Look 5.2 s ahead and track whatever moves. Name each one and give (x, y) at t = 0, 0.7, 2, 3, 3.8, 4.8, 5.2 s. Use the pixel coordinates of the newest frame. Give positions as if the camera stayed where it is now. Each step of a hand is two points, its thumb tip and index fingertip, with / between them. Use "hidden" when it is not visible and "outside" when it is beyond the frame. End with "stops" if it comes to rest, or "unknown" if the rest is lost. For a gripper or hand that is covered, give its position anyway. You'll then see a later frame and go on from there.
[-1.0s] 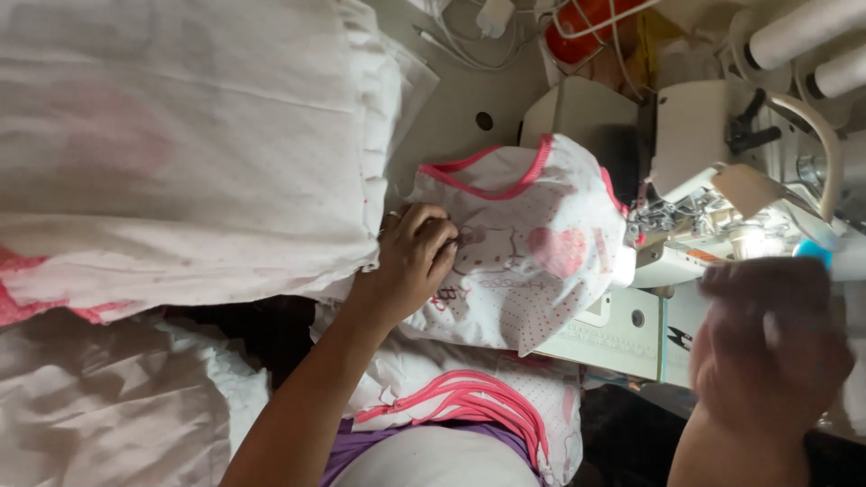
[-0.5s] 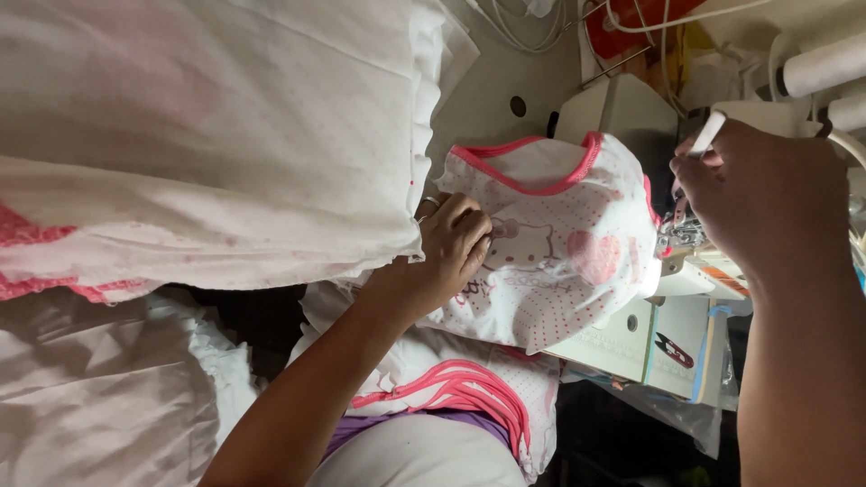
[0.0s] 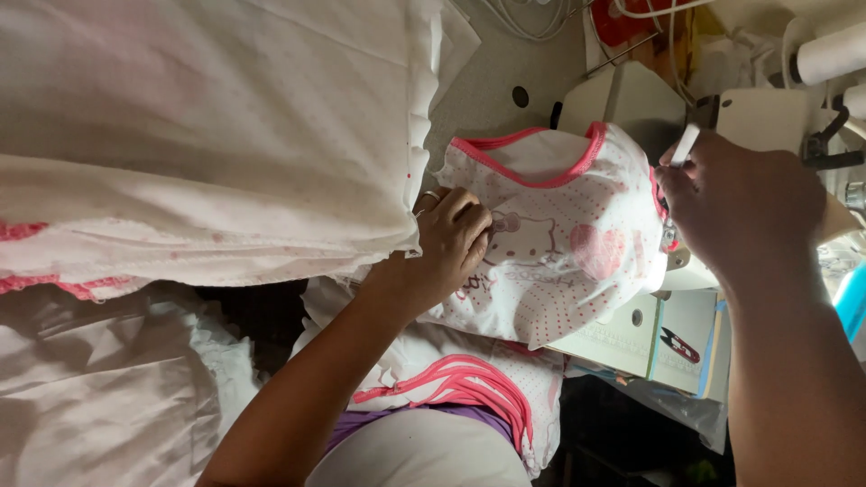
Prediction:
white Hello Kitty shirt with pink trim: (555, 237) (554, 231) (558, 227) (552, 217) (587, 239) (660, 256) (582, 235)
metal tweezers: (679, 156) (688, 162) (698, 242) (756, 393) (678, 360) (740, 386) (740, 386)
left hand: (473, 224)/(479, 230) (466, 232)/(478, 229) (616, 275)/(622, 273) (640, 243)/(654, 237) (657, 215)/(659, 224) (652, 239)/(655, 239) (635, 342)/(641, 341)
right hand: (662, 162)/(685, 172) (664, 165)/(669, 175) (678, 222)/(689, 216) (713, 348)/(718, 352) (674, 356)/(675, 342) (701, 323)/(721, 324) (595, 299)/(602, 289)

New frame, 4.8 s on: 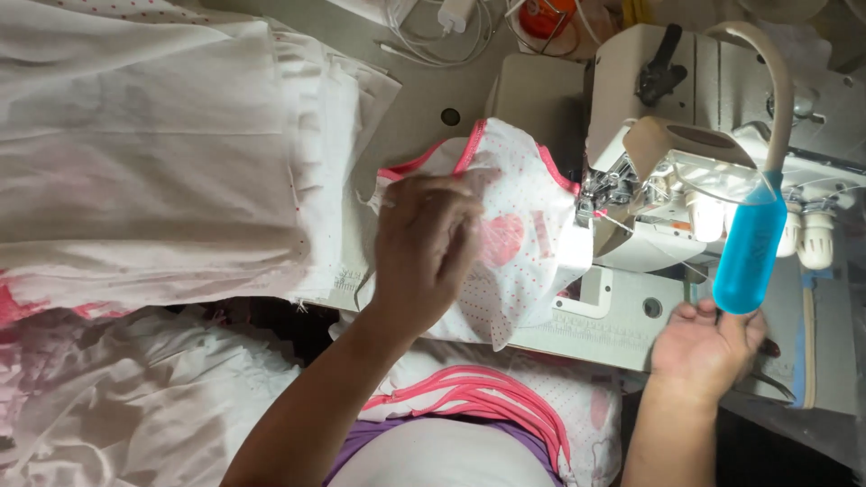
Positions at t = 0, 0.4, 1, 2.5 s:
white Hello Kitty shirt with pink trim: (484, 233) (476, 229) (492, 245) (505, 205)
left hand: (469, 218)/(475, 218) (475, 320)/(484, 319) (537, 372)/(552, 371) (554, 160)/(565, 139)
right hand: (718, 305)/(745, 302) (555, 293)/(567, 281) (628, 360)/(575, 340) (566, 279)/(565, 264)

